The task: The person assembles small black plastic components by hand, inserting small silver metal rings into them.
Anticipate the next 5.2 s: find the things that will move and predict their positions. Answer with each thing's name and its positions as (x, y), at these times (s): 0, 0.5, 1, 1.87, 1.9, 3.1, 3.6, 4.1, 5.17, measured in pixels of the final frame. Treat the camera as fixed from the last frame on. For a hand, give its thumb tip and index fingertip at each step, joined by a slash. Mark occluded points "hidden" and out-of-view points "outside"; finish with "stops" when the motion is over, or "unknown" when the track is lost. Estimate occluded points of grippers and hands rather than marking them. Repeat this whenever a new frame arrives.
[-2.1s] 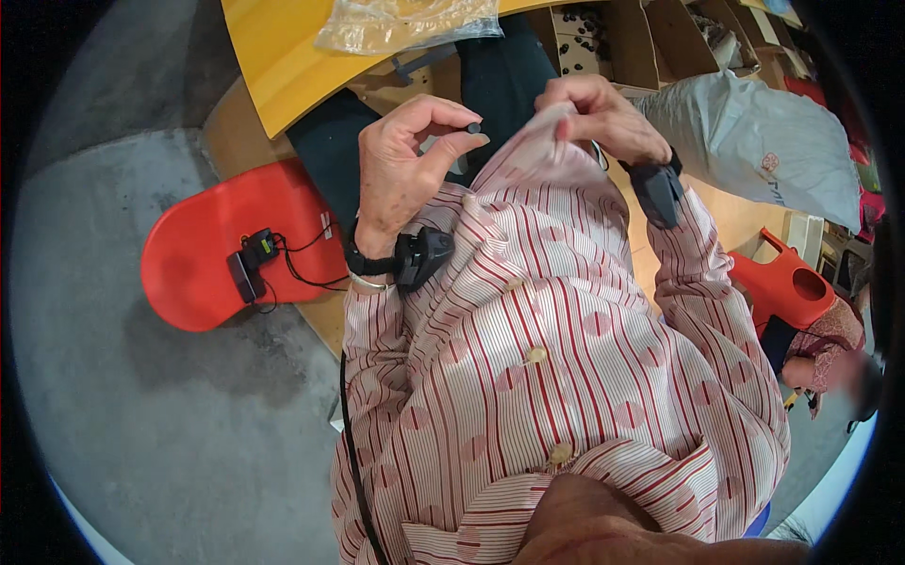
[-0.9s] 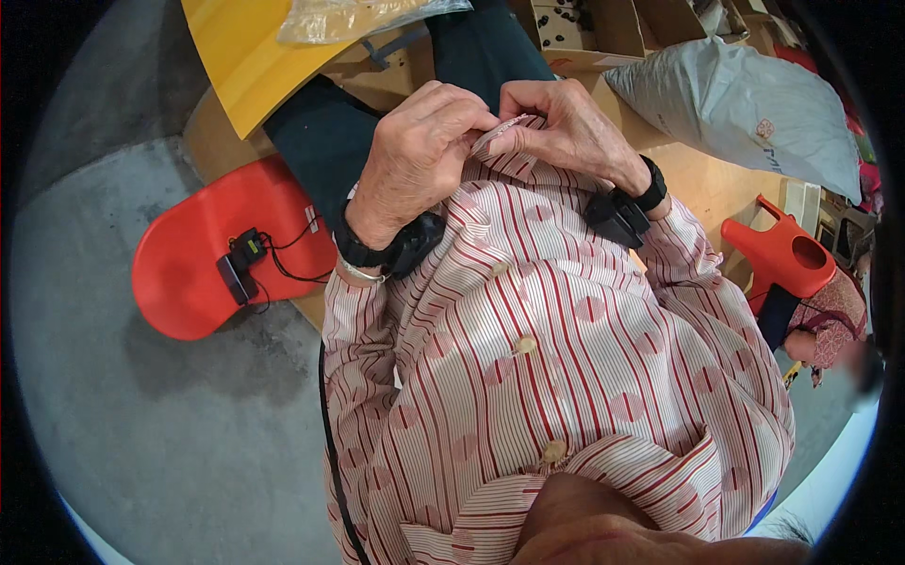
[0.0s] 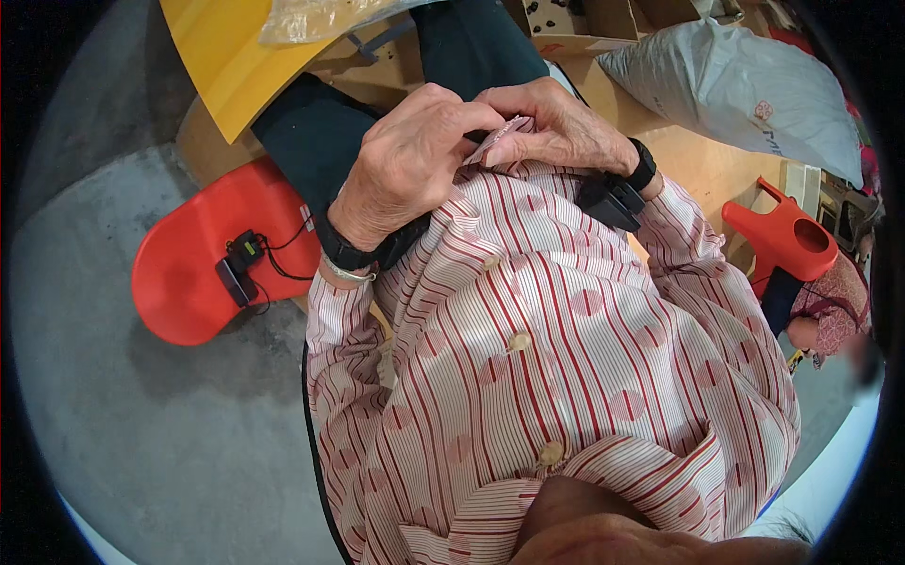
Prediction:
small black plastic assembly: (475, 136) (475, 148) hidden hidden hidden hidden hidden (458, 129) (428, 92)
left hand: (460, 139)/(491, 120) (463, 145)/(487, 128) (471, 140)/(494, 114) (456, 126)/(490, 100) (454, 126)/(487, 99) (489, 178)/(465, 109) (470, 167)/(457, 111) (447, 149)/(461, 111) (409, 99)/(434, 100)
right hand: (489, 169)/(466, 130) (481, 173)/(462, 170) (488, 167)/(439, 154) (471, 146)/(453, 154) (473, 145)/(455, 153) (463, 176)/(445, 139) (457, 170)/(437, 142) (472, 144)/(439, 144) (481, 127)/(483, 108)

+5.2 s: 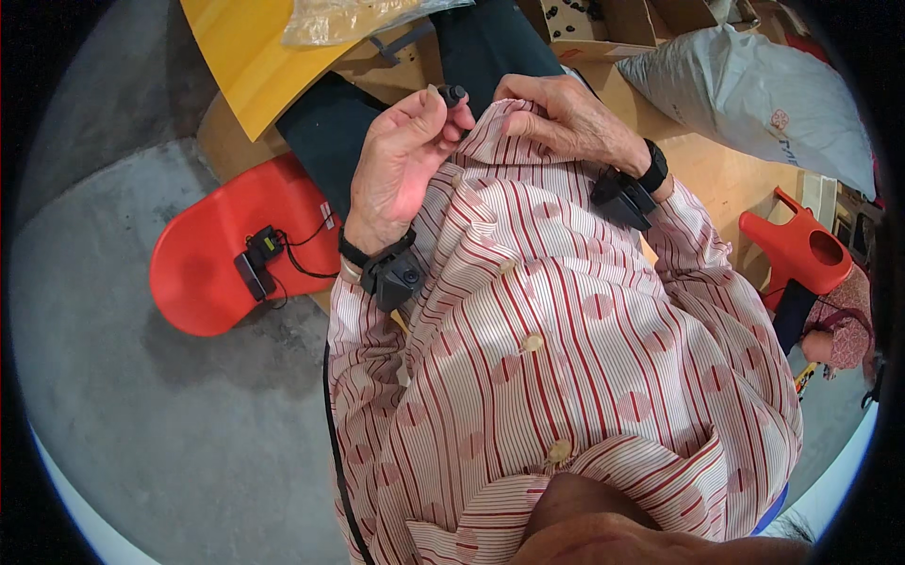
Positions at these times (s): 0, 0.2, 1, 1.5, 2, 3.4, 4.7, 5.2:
small black plastic assembly: (451, 95) (455, 92) (489, 102) (489, 104) (550, 38) hidden hidden hidden
left hand: (433, 101)/(457, 104) (438, 95)/(457, 105) (473, 107)/(478, 112) (466, 100)/(476, 118) (457, 101)/(468, 107) (348, 67)/(356, 74) (365, 10)/(363, 12) (392, 11)/outside
right hand: (503, 131)/(505, 112) (501, 116)/(501, 88) (502, 111)/(491, 89) (503, 111)/(493, 93) (566, 44)/(566, 32) outside unknown

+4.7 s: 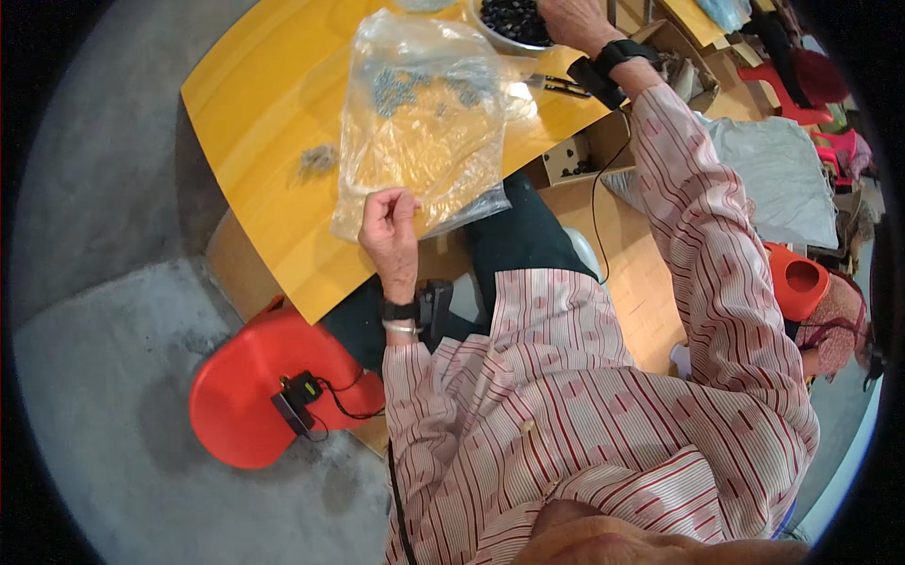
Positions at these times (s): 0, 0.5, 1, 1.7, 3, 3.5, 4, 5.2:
black plastic socket piece: hidden (436, 156) (415, 197) (419, 193) (399, 194) (411, 193) (417, 193) (420, 202)
small silver metal ring: hidden hidden hidden hidden (405, 170) (407, 182) (415, 191) hidden
left hand: (401, 197)/(399, 197) (422, 199)/(408, 186) (420, 207)/(412, 190) (426, 202)/(413, 189) (411, 199)/(394, 187) (424, 199)/(405, 192) (428, 201)/(410, 189) (420, 211)/(416, 199)
right hand: (539, 22)/(538, 16) (443, 158)/(435, 138) (424, 205)/(419, 178) (447, 93)/(448, 86) (422, 170)/(413, 161) (424, 182)/(409, 172) (438, 192)/(415, 184) (435, 198)/(408, 195)

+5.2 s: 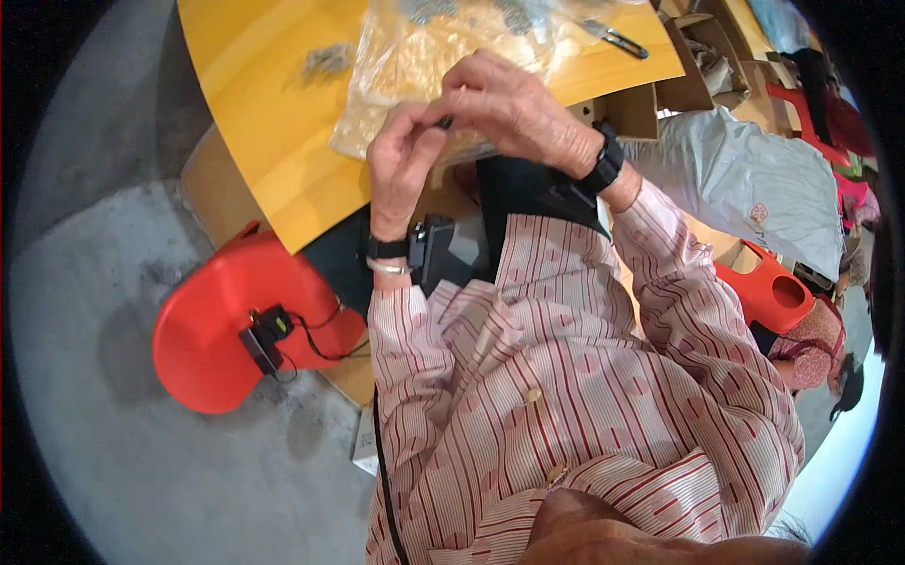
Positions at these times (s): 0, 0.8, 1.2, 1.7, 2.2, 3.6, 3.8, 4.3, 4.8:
black plastic socket piece: (444, 123) (430, 129) (433, 126) (436, 121) (442, 119) (453, 120) (454, 120) (460, 129) (485, 149)
small silver metal ring: hidden (430, 129) (433, 126) (436, 121) (443, 118) (454, 118) (455, 118) (462, 127) hidden
black plastic mating piece: hidden hidden hidden hidden (486, 88) (466, 115) (467, 116) (476, 125) (503, 149)
left hand: (443, 132)/(439, 119) (440, 138)/(427, 119) (440, 136)/(427, 117) (445, 130)/(432, 111) (450, 129)/(435, 111) (461, 129)/(446, 112) (460, 129)/(448, 113) (470, 137)/(452, 120) (495, 157)/(477, 137)
right hand: (464, 121)/(436, 111) (563, 9)/outside outside outside (493, 92)/(482, 75) (474, 120)/(469, 102) (475, 122)/(471, 105) (485, 129)/(484, 112) (508, 158)/(512, 137)

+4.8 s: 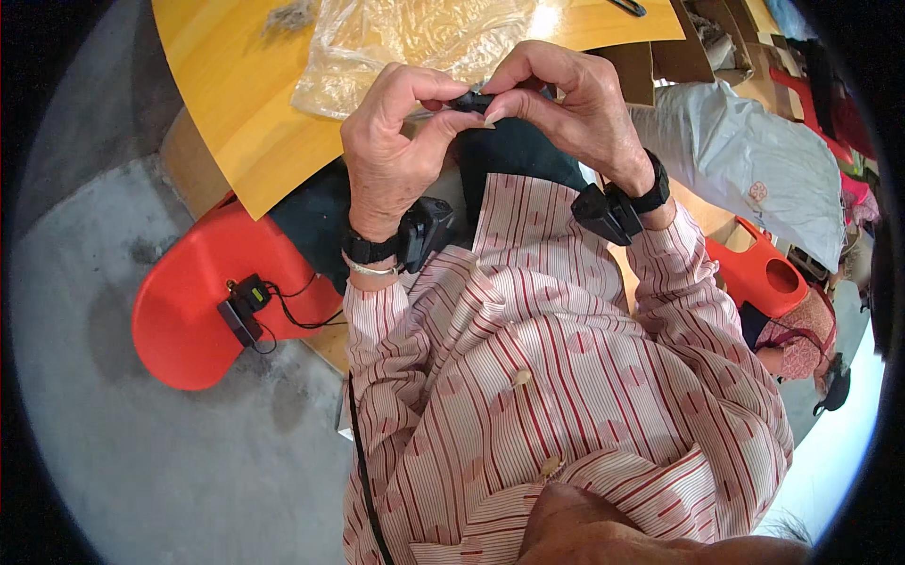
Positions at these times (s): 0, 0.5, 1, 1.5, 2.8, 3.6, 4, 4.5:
black plastic socket piece: (462, 102) (474, 119) (475, 128) (469, 129) (473, 136) (483, 141) (486, 144) (494, 155)
black plastic mating piece: (482, 102) (492, 118) (493, 127) (488, 131) (493, 147) (502, 147) (503, 147) (509, 144)
left hand: (473, 111)/(452, 88) (480, 131)/(465, 107) (481, 141)/(469, 116) (482, 147)/(462, 116) (463, 142)/(463, 119) (479, 148)/(478, 124) (484, 153)/(481, 130) (502, 164)/(490, 141)
right hand: (488, 111)/(494, 88) (497, 123)/(503, 107) (495, 134)/(504, 125) (493, 143)/(498, 139) (501, 158)/(508, 139) (503, 151)/(507, 142) (505, 148)/(512, 143) (513, 146)/(518, 142)

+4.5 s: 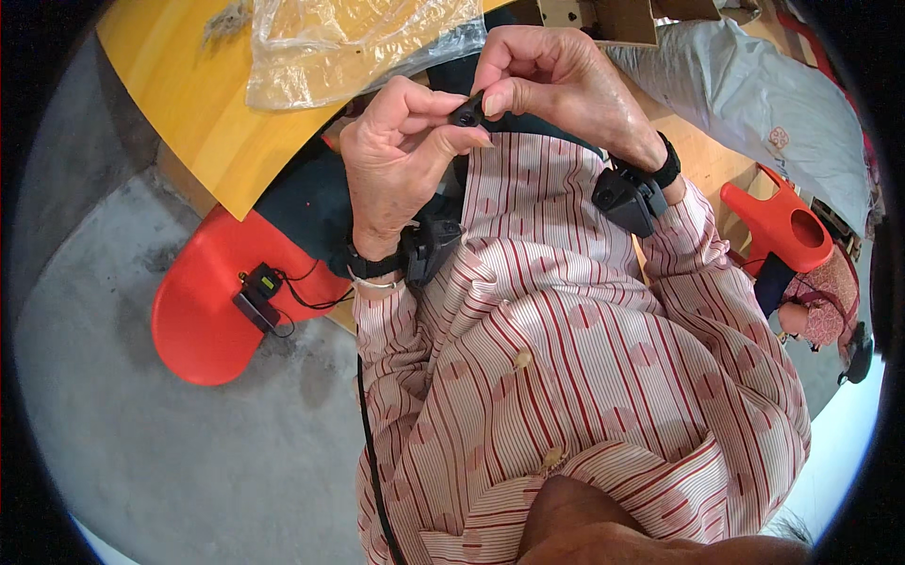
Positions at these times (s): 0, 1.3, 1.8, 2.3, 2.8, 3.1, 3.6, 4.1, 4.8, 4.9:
black plastic socket piece: (462, 117) (460, 116) (466, 136) (471, 138) (473, 141) (472, 144) (481, 155) (476, 161) (472, 149) (472, 148)
black plastic mating piece: (477, 103) (473, 105) (480, 133) (485, 136) (486, 140) (485, 143) (493, 153) (489, 161) (485, 148) (485, 147)
left hand: (474, 126)/(456, 102) (471, 124)/(451, 104) (472, 143)/(463, 122) (470, 141)/(466, 123) (471, 145)/(464, 129) (471, 146)/(467, 130) (476, 159)/(478, 141) (487, 168)/(482, 152) (470, 156)/(477, 139) (469, 153)/(477, 137)
right hand: (481, 104)/(487, 98) (477, 109)/(487, 101) (487, 141)/(501, 119) (492, 145)/(501, 124) (495, 140)/(500, 122) (492, 146)/(497, 132) (492, 163)/(498, 143) (497, 163)/(507, 146) (490, 153)/(499, 143) (490, 153)/(499, 144)

